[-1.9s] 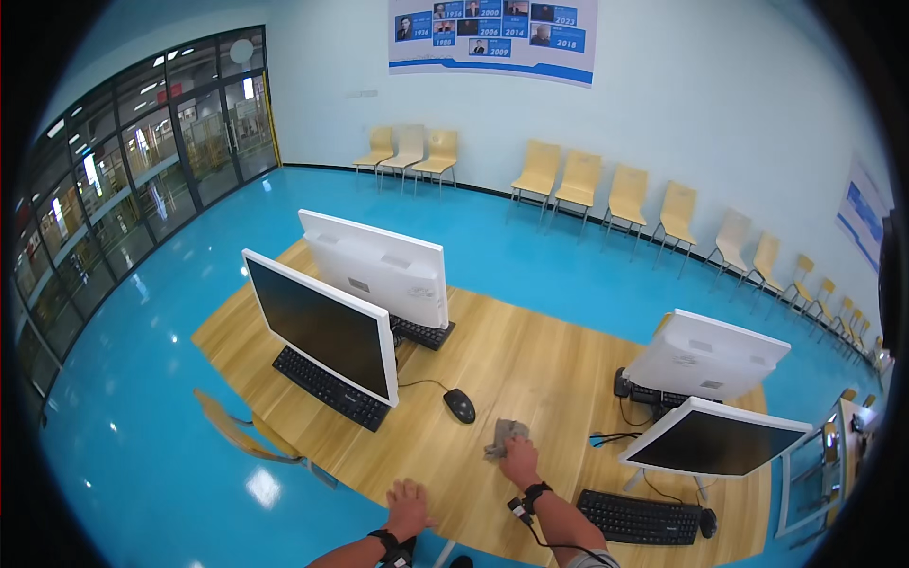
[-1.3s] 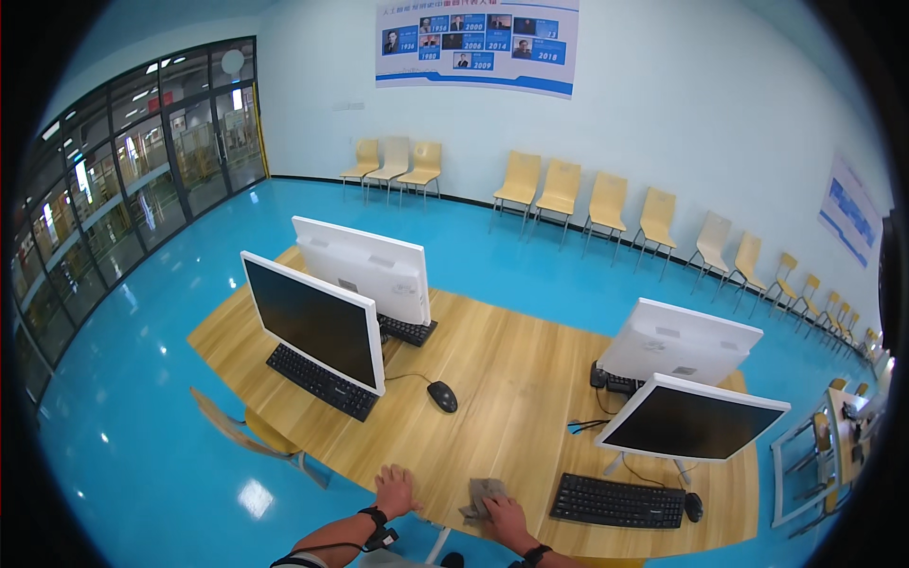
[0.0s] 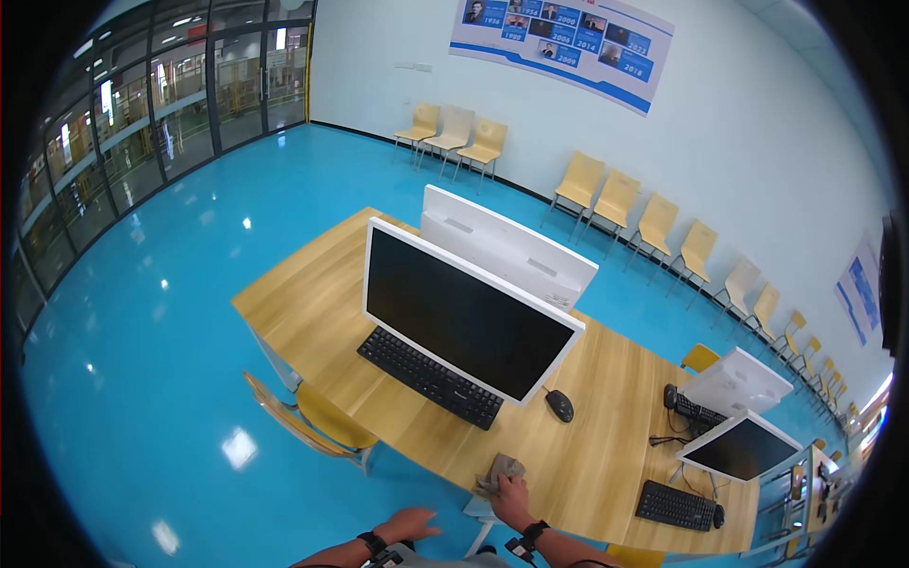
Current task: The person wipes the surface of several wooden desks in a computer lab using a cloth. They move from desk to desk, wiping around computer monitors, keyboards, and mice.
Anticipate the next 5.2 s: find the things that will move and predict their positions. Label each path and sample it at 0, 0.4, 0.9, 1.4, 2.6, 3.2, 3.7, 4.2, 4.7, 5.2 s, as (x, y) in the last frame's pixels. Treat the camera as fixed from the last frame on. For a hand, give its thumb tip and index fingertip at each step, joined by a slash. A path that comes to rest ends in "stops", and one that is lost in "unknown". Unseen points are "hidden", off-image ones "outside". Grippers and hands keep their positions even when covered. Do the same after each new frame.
gray cleaning cloth: (501, 474) (481, 466) (561, 506) (596, 504) (354, 405) (417, 443) (535, 500) (502, 464) (414, 397) (333, 352)
left hand: (439, 533)/(433, 515) (422, 526)/(412, 509) (439, 532)/(431, 513) (425, 544)/(416, 529) (316, 521)/(311, 509) (329, 488)/(328, 473) (363, 503)/(361, 491) (337, 507)/(333, 493) (271, 500)/(269, 493) (236, 495)/(233, 492)
right hand: (494, 495)/(499, 479) (482, 491)/(481, 471) (556, 527)/(564, 507) (588, 521)/(601, 504) (355, 427)/(351, 411) (416, 467)/(414, 450) (528, 517)/(530, 506) (493, 483)/(504, 465) (405, 412)/(418, 394) (328, 367)/(336, 350)

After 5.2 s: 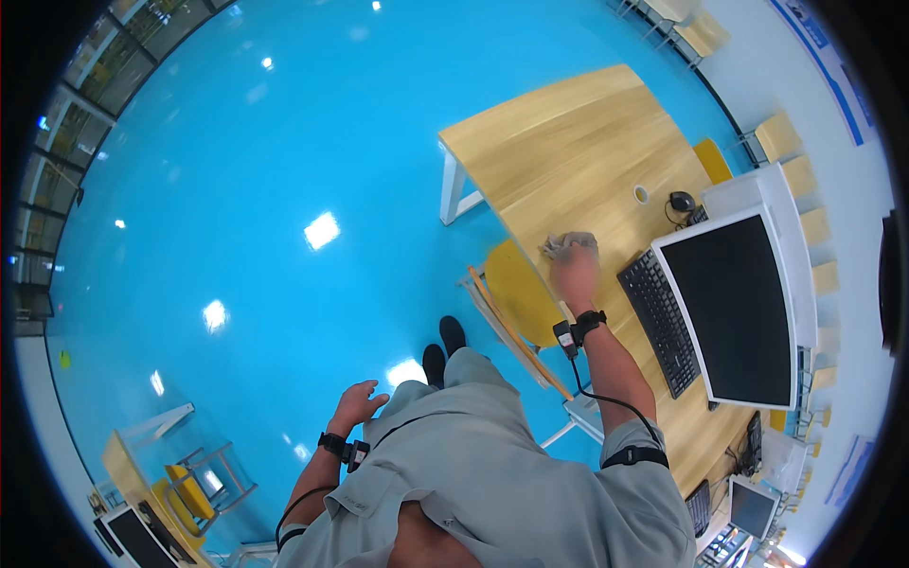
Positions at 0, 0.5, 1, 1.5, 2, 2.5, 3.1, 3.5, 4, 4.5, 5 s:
gray cleaning cloth: (570, 247) (517, 242) (463, 158) (477, 175) (505, 169) (532, 163) (365, 233) (274, 283) (204, 328) (136, 426) (134, 457)
left hand: (387, 398)/(375, 384) (369, 380)/(355, 369) (376, 394)/(361, 388) (370, 382)/(356, 378) (372, 374)/(356, 372) (363, 409)/(351, 410) (329, 420)/(324, 418) (281, 432)/(280, 431) (235, 448)/(241, 451) (188, 477)/(199, 484) (176, 503)/(186, 497)
right hand: (558, 263)/(572, 245) (519, 274)/(515, 246) (468, 178)/(465, 154) (487, 193)/(475, 165) (562, 260)/(553, 238) (520, 165)/(518, 148) (524, 230)/(535, 210) (417, 192)/(426, 172) (203, 333)/(204, 330) (136, 428)/(133, 426) (134, 452)/(131, 454)

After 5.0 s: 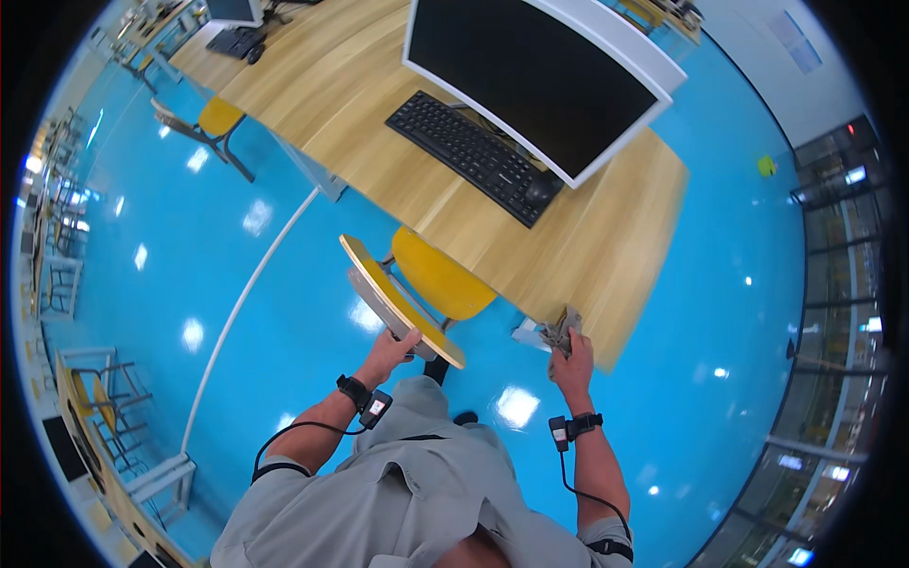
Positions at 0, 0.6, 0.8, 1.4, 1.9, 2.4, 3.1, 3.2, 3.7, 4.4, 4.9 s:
gray cleaning cloth: (562, 329) (566, 300) (561, 308) (591, 311) (563, 321) (531, 314) (595, 294) (607, 276) (618, 254) (594, 326) (610, 274)
yellow chair with gray metal frame: (420, 291) (419, 291) (421, 292) (446, 311) (451, 320) stops
left hand: (418, 329)/(414, 329) (416, 328)/(421, 337) (410, 322)/(413, 333) (449, 343)/(449, 348) (462, 423)/(459, 427) (473, 428)/(465, 432) (544, 396)/(533, 402) (559, 399)/(546, 404) (561, 433)/(553, 432) (578, 468)/(572, 468) (576, 477)/(570, 475)
right hand: (557, 350)/(572, 330) (562, 328)/(569, 299) (561, 337)/(562, 308) (589, 339)/(595, 309) (564, 350)/(562, 324) (543, 341)/(532, 320) (608, 313)/(597, 297) (619, 293)/(610, 277) (621, 272)/(618, 254) (607, 343)/(594, 330) (618, 293)/(610, 275)

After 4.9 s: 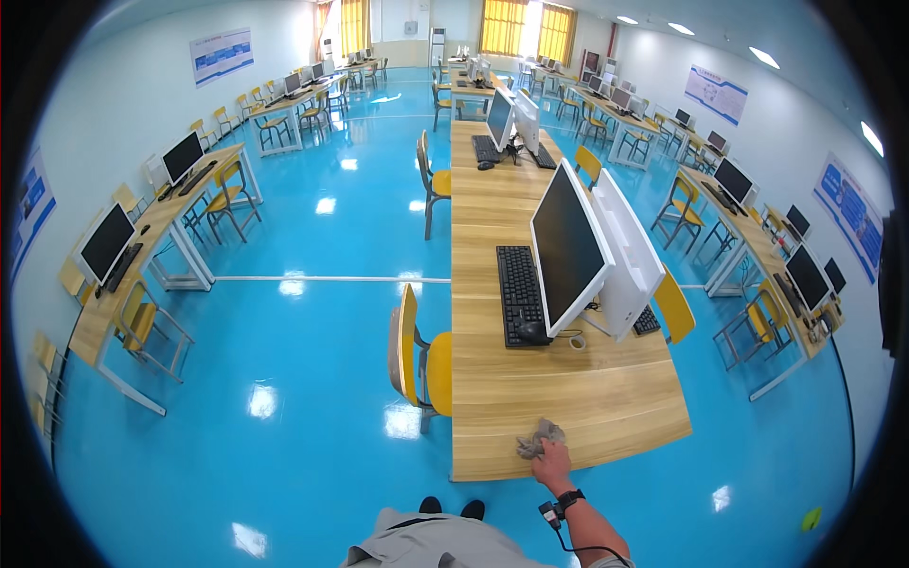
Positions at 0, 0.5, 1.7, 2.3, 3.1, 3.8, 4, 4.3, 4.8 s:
gray cleaning cloth: (541, 439) (492, 450) (473, 463) (469, 464) (551, 451) (476, 403) (478, 377) (561, 363) (653, 394)
left hand: (354, 555)/(353, 554) (366, 530)/(358, 520) (460, 477)/(465, 486) (456, 467)/(459, 483) (455, 475)/(452, 479) (458, 485)/(454, 488) (457, 481)/(454, 485) (447, 484)/(436, 478) (472, 473)/(445, 447)
right hand: (535, 459)/(541, 440) (489, 472)/(489, 453) (474, 488)/(470, 467) (477, 487)/(467, 469) (552, 468)/(554, 449) (477, 423)/(474, 411) (485, 394)/(481, 385) (560, 382)/(559, 370) (647, 410)/(654, 397)

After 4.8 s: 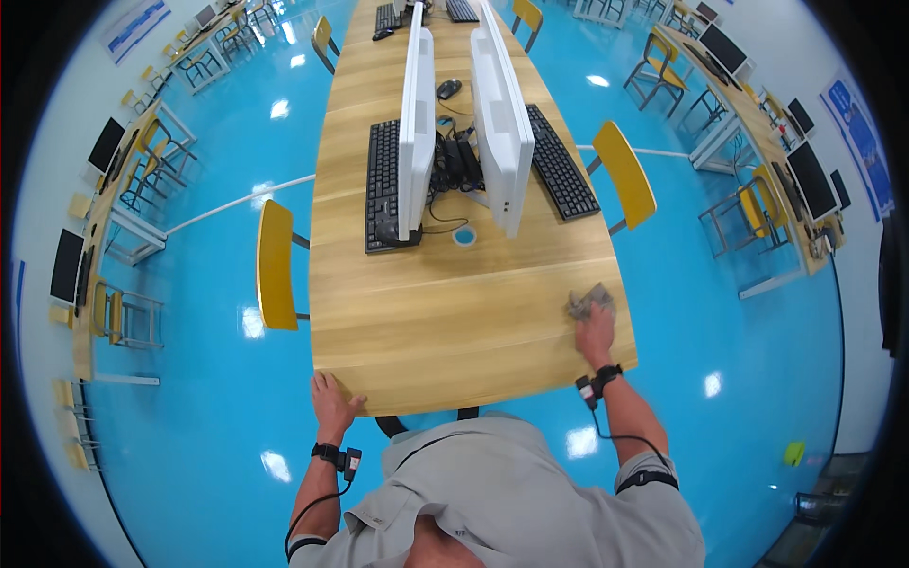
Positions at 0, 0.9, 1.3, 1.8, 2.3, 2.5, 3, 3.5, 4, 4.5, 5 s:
gray cleaning cloth: (589, 302) (561, 247) (624, 309) (634, 357) (568, 385) (504, 397) (350, 425) (484, 402) (616, 331) (598, 247) (623, 324)
left hand: (359, 400)/(326, 374) (368, 403)/(324, 374) (366, 401)/(325, 373) (366, 395)/(324, 367) (369, 394)/(335, 369) (364, 407)/(343, 383) (345, 472)/(330, 459) (383, 428)/(368, 413) (462, 387)/(434, 361) (488, 389)/(447, 355) (490, 386)/(449, 353)
right hand: (580, 323)/(591, 306) (556, 266)/(557, 253) (622, 318)/(633, 302) (630, 362)/(639, 352) (566, 378)/(568, 377) (499, 391)/(500, 389) (341, 427)/(342, 429) (488, 413)/(494, 399) (619, 334)/(622, 327) (601, 256)/(604, 243) (632, 329)/(628, 320)

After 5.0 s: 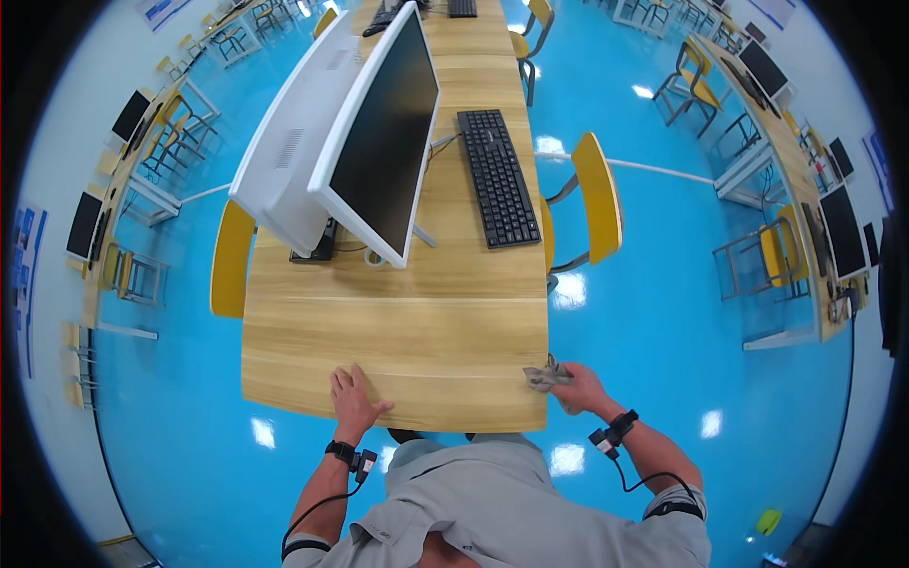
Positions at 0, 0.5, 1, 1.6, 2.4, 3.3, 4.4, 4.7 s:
gray cleaning cloth: (547, 375) (557, 222) (544, 204) (532, 210) (519, 219) (380, 345) (260, 380) (276, 402)
black keyboard: (498, 176) (498, 176) (498, 176) (494, 175) (471, 177) (466, 211) stops
left hand: (389, 406)/(353, 366) (392, 406)/(354, 367) (393, 412)/(354, 373) (392, 414)/(354, 373) (393, 413)/(355, 372) (393, 421)/(370, 392) (357, 488)/(348, 477) (339, 475)/(329, 465)
right hand: (553, 383)/(556, 371) (552, 221)/(554, 215) (541, 200)/(541, 198) (531, 209)/(531, 202) (514, 229)/(515, 214) (391, 370)/(384, 358) (275, 401)/(264, 389) (296, 417)/(282, 412)

